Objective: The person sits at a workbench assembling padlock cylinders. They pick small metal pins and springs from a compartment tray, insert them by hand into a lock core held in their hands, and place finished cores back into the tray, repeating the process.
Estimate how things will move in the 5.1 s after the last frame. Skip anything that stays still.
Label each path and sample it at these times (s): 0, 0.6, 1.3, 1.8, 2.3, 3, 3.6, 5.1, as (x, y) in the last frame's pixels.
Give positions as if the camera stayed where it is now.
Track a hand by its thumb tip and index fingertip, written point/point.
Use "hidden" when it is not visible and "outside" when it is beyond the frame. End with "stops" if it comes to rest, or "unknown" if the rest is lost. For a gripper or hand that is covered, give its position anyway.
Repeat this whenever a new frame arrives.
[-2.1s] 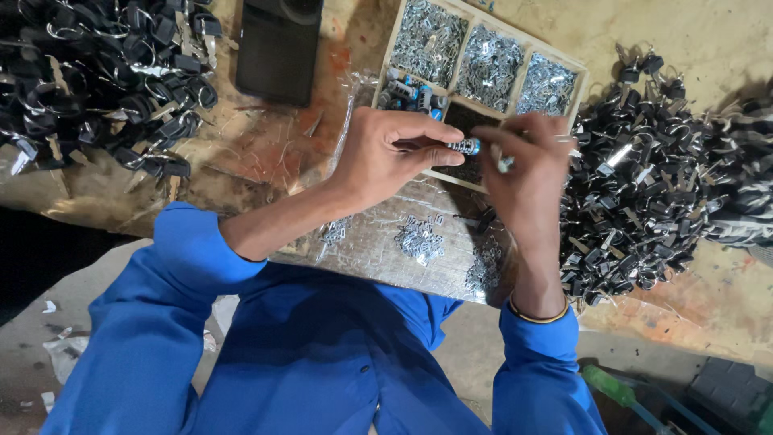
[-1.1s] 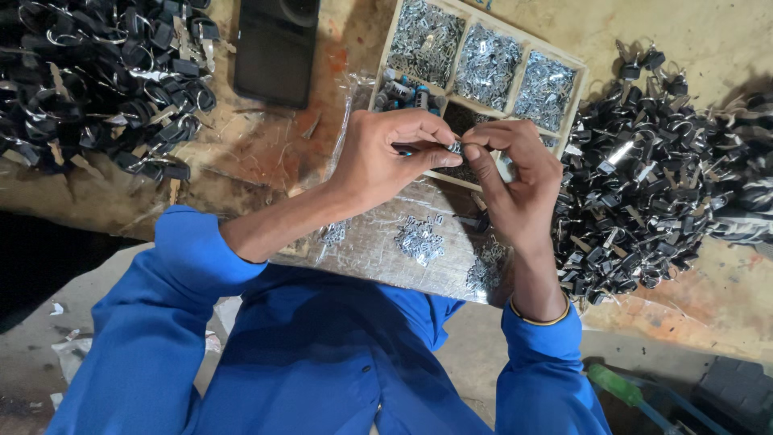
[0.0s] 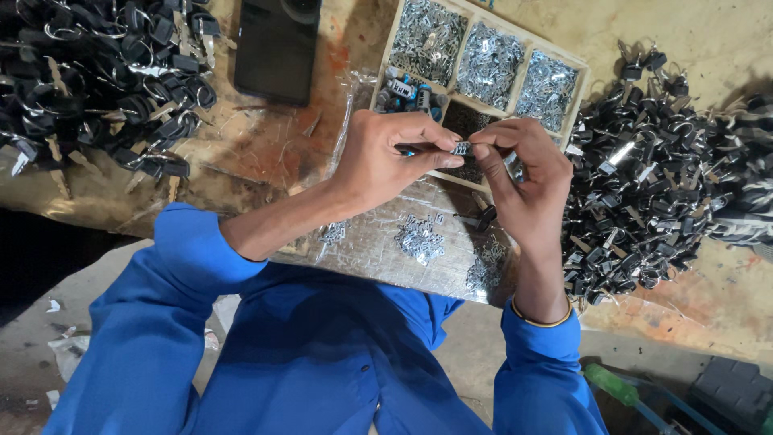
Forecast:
right hand: (476, 144)/(480, 137) (484, 140)/(493, 141) (480, 148)/(478, 125) (481, 141)/(484, 136) (472, 152)/(477, 141) (480, 138)/(477, 127) (479, 146)/(481, 135) (473, 161)/(471, 135)

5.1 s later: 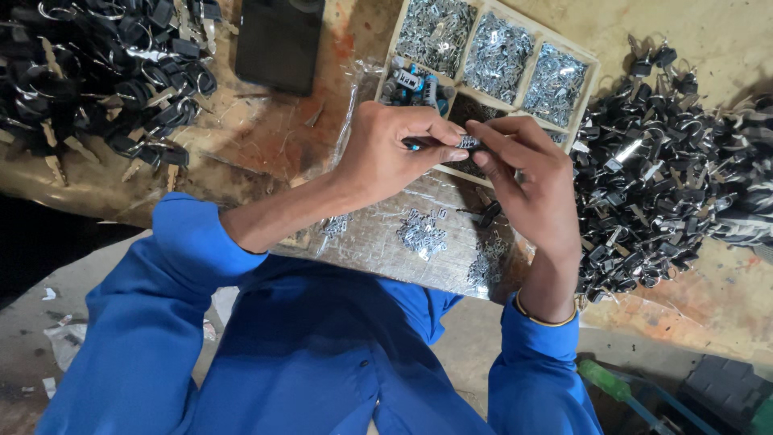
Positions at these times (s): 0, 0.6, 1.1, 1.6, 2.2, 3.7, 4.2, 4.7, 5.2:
silver lock core with blue cap: (467, 141) (467, 133) (435, 166) (374, 266) (372, 264) (334, 240) (379, 259) (391, 261) (392, 271)
left hand: (458, 151)/(455, 139) (458, 143)/(448, 130) (424, 176)/(415, 164) (366, 275)/(362, 254) (368, 275)/(362, 257) (330, 252)/(322, 239) (371, 274)/(369, 256) (385, 274)/(381, 258) (385, 284)/(383, 270)
right hand: (478, 155)/(476, 129) (486, 220)/(489, 210) (428, 249)/(446, 220) (420, 280)/(446, 249) (426, 291)/(429, 287) (361, 252)/(365, 224) (425, 270)/(429, 264) (405, 270)/(424, 265) (414, 280)/(431, 267)

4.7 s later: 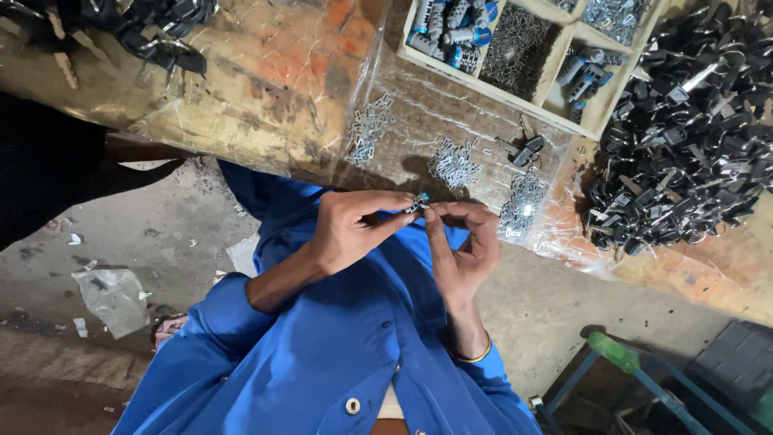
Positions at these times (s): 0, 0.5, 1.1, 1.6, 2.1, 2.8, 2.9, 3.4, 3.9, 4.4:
silver lock core with blue cap: (417, 203) (417, 213) (406, 200) (413, 201) (358, 173) (402, 198) (406, 200) (407, 200) (411, 202) (408, 206)
left hand: (409, 216)/(406, 199) (409, 226)/(407, 211) (400, 211)/(396, 195) (396, 214)/(400, 198) (350, 190)/(344, 174) (394, 211)/(390, 195) (398, 212)/(394, 196) (400, 213)/(396, 195) (398, 219)/(401, 208) (399, 217)/(395, 202)
right hand: (431, 213)/(451, 207) (439, 225)/(458, 210) (429, 219)/(434, 211) (416, 214)/(439, 194) (390, 173)/(396, 144) (449, 208)/(456, 205) (452, 208)/(461, 203) (426, 209)/(426, 196) (413, 223)/(421, 212) (451, 230)/(471, 209)

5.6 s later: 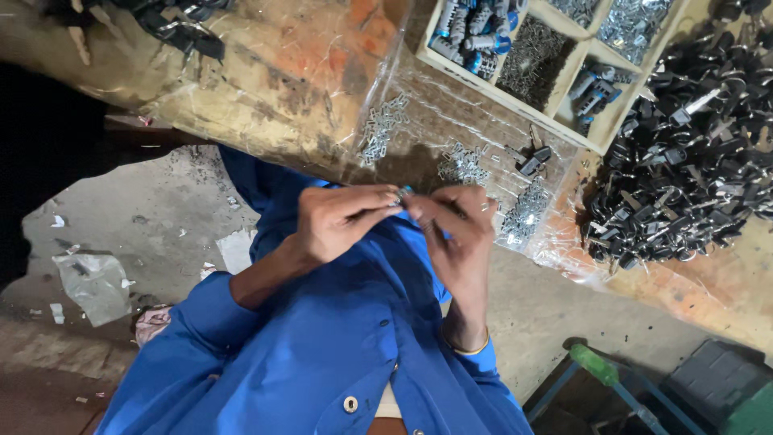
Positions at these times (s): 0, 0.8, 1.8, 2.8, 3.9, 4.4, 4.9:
silver lock core with blue cap: (400, 196) (386, 182) (413, 199) hidden (418, 214) (412, 298) hidden
black-headed keys on a ring: (534, 161) (534, 161) (534, 161) (534, 161) (459, 222) hidden hidden
left hand: (390, 207)/(388, 193) (378, 196)/(372, 182) (403, 214)/(402, 195) (410, 237)/(426, 229) (410, 216)/(399, 204) (385, 277)/(377, 252) (409, 274)/(402, 259)
right hand: (410, 208)/(412, 194) (394, 219)/(435, 168) (425, 214)/(434, 208) (414, 245)/(431, 226) (455, 230)/(469, 216) (454, 304)/(435, 302) (613, 139)/(622, 135)

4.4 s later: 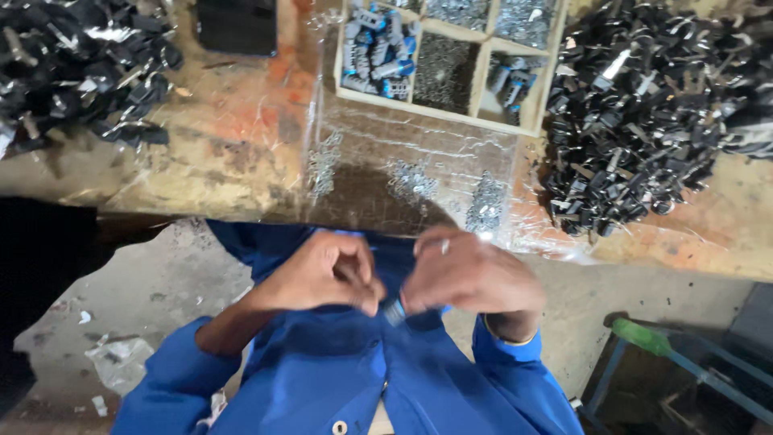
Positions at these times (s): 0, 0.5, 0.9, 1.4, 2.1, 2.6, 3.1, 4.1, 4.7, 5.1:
silver lock core with blue cap: hidden hidden hidden hidden (426, 47) (446, 70) (437, 67) (437, 70) stops
black-headed keys on a ring: hidden hidden (609, 188) hidden hidden (486, 151) stops
left hand: (371, 297)/(359, 275) (390, 290)/(381, 277) (454, 153)/(473, 127) (528, 102)/(523, 101) (427, 62)/(437, 37) (433, 81)/(440, 53) (432, 83)/(432, 56) (437, 85)/(437, 59) (437, 86)/(437, 60) (436, 89)/(438, 65)
right hand: (437, 309)/(417, 311) (558, 115)/(565, 109) (589, 166)/(587, 182) (477, 163)/(490, 152) (431, 97)/(435, 78) (463, 78)/(461, 64) (460, 69)/(457, 56) (455, 68)/(454, 57) (462, 78)/(455, 62) (448, 82)/(451, 61)

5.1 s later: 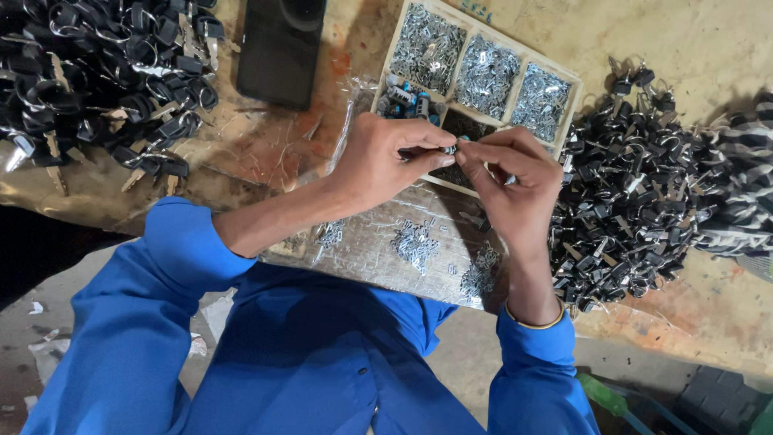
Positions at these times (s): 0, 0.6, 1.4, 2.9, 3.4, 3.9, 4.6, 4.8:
right hand: (461, 155)/(466, 139) (465, 154)/(475, 147) (458, 152)/(461, 142) (470, 153)/(467, 135) (469, 154)/(475, 137) (469, 150)/(475, 139) (474, 148)/(486, 138) (478, 148)/(472, 138)

